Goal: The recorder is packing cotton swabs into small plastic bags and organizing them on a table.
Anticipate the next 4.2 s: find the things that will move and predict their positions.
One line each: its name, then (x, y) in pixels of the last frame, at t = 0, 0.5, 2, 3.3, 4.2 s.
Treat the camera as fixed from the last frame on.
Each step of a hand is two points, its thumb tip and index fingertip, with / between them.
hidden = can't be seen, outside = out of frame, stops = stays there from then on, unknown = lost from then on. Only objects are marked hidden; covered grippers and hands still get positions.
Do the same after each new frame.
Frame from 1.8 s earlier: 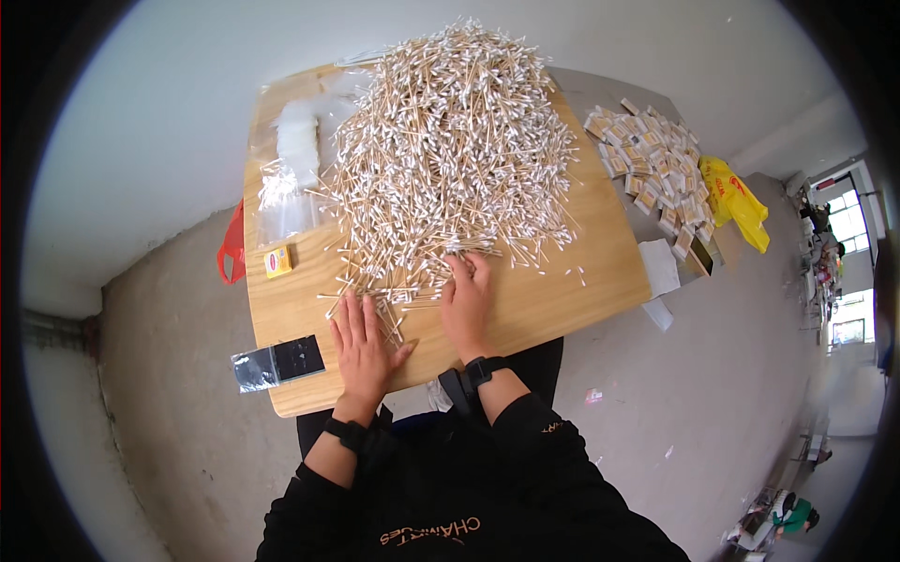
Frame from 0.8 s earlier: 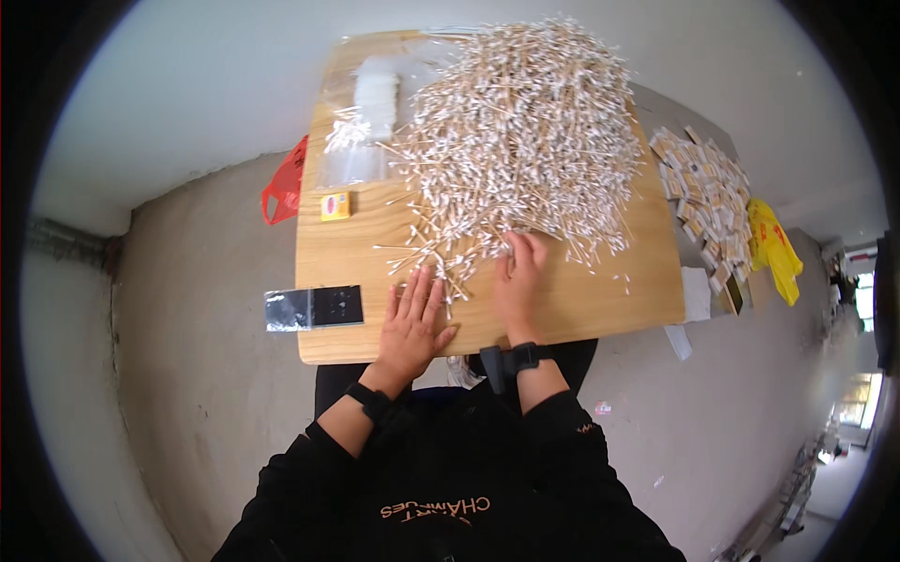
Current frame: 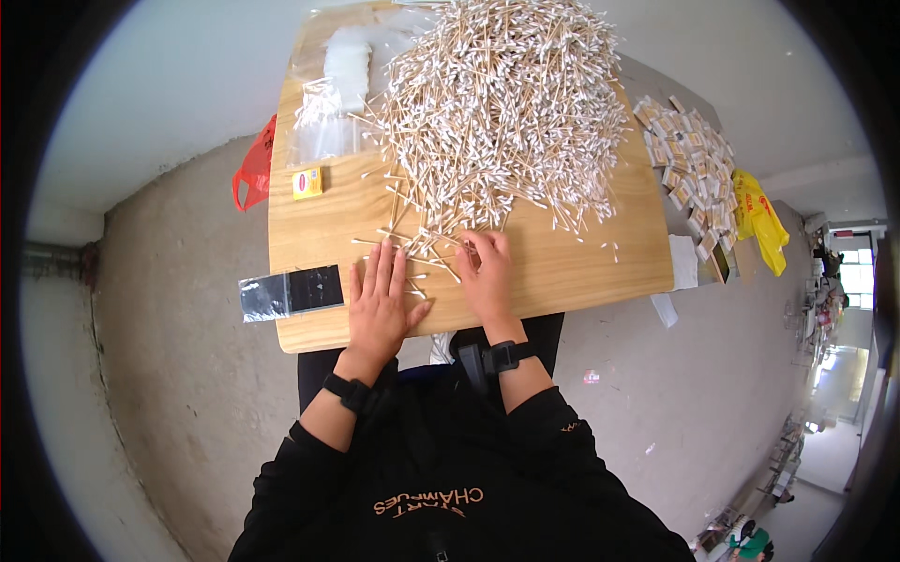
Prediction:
small bunch of cotton swabs: (420, 261) (435, 254) (396, 227) (443, 260) (442, 261)
left hand: (428, 301)/(399, 250) (464, 333)/(438, 262) (445, 305)/(430, 259) (424, 298)/(434, 263) (424, 272)/(422, 235)
right hand: (460, 252)/(464, 238) (458, 250)/(459, 241) (394, 231)/(406, 217) (457, 237)/(455, 226) (444, 275)/(456, 245)

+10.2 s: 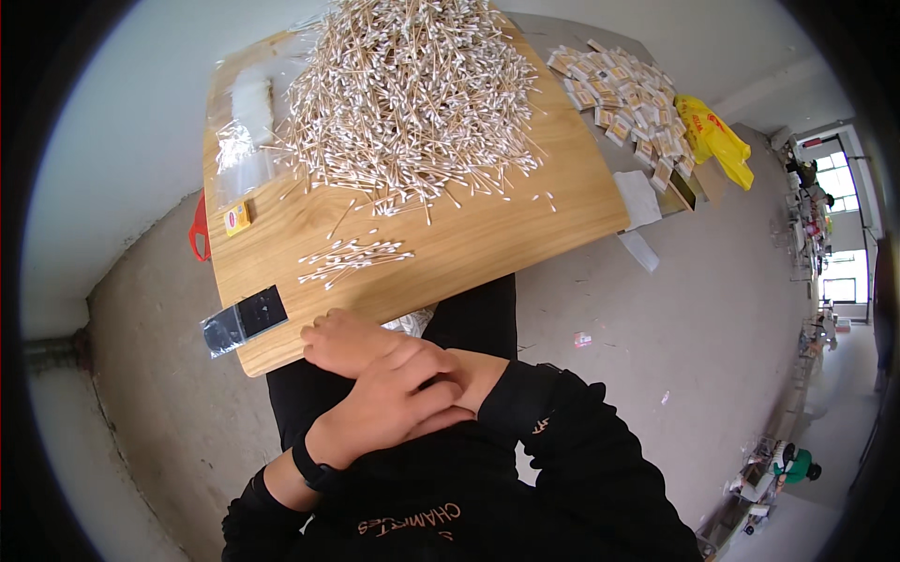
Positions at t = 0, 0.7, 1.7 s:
left hand: (463, 419)/(462, 393) (496, 423)/(508, 397) (477, 413)/(474, 391)
right hand: (321, 353)/(326, 351) (309, 327)/(314, 325) (318, 368)/(324, 364)

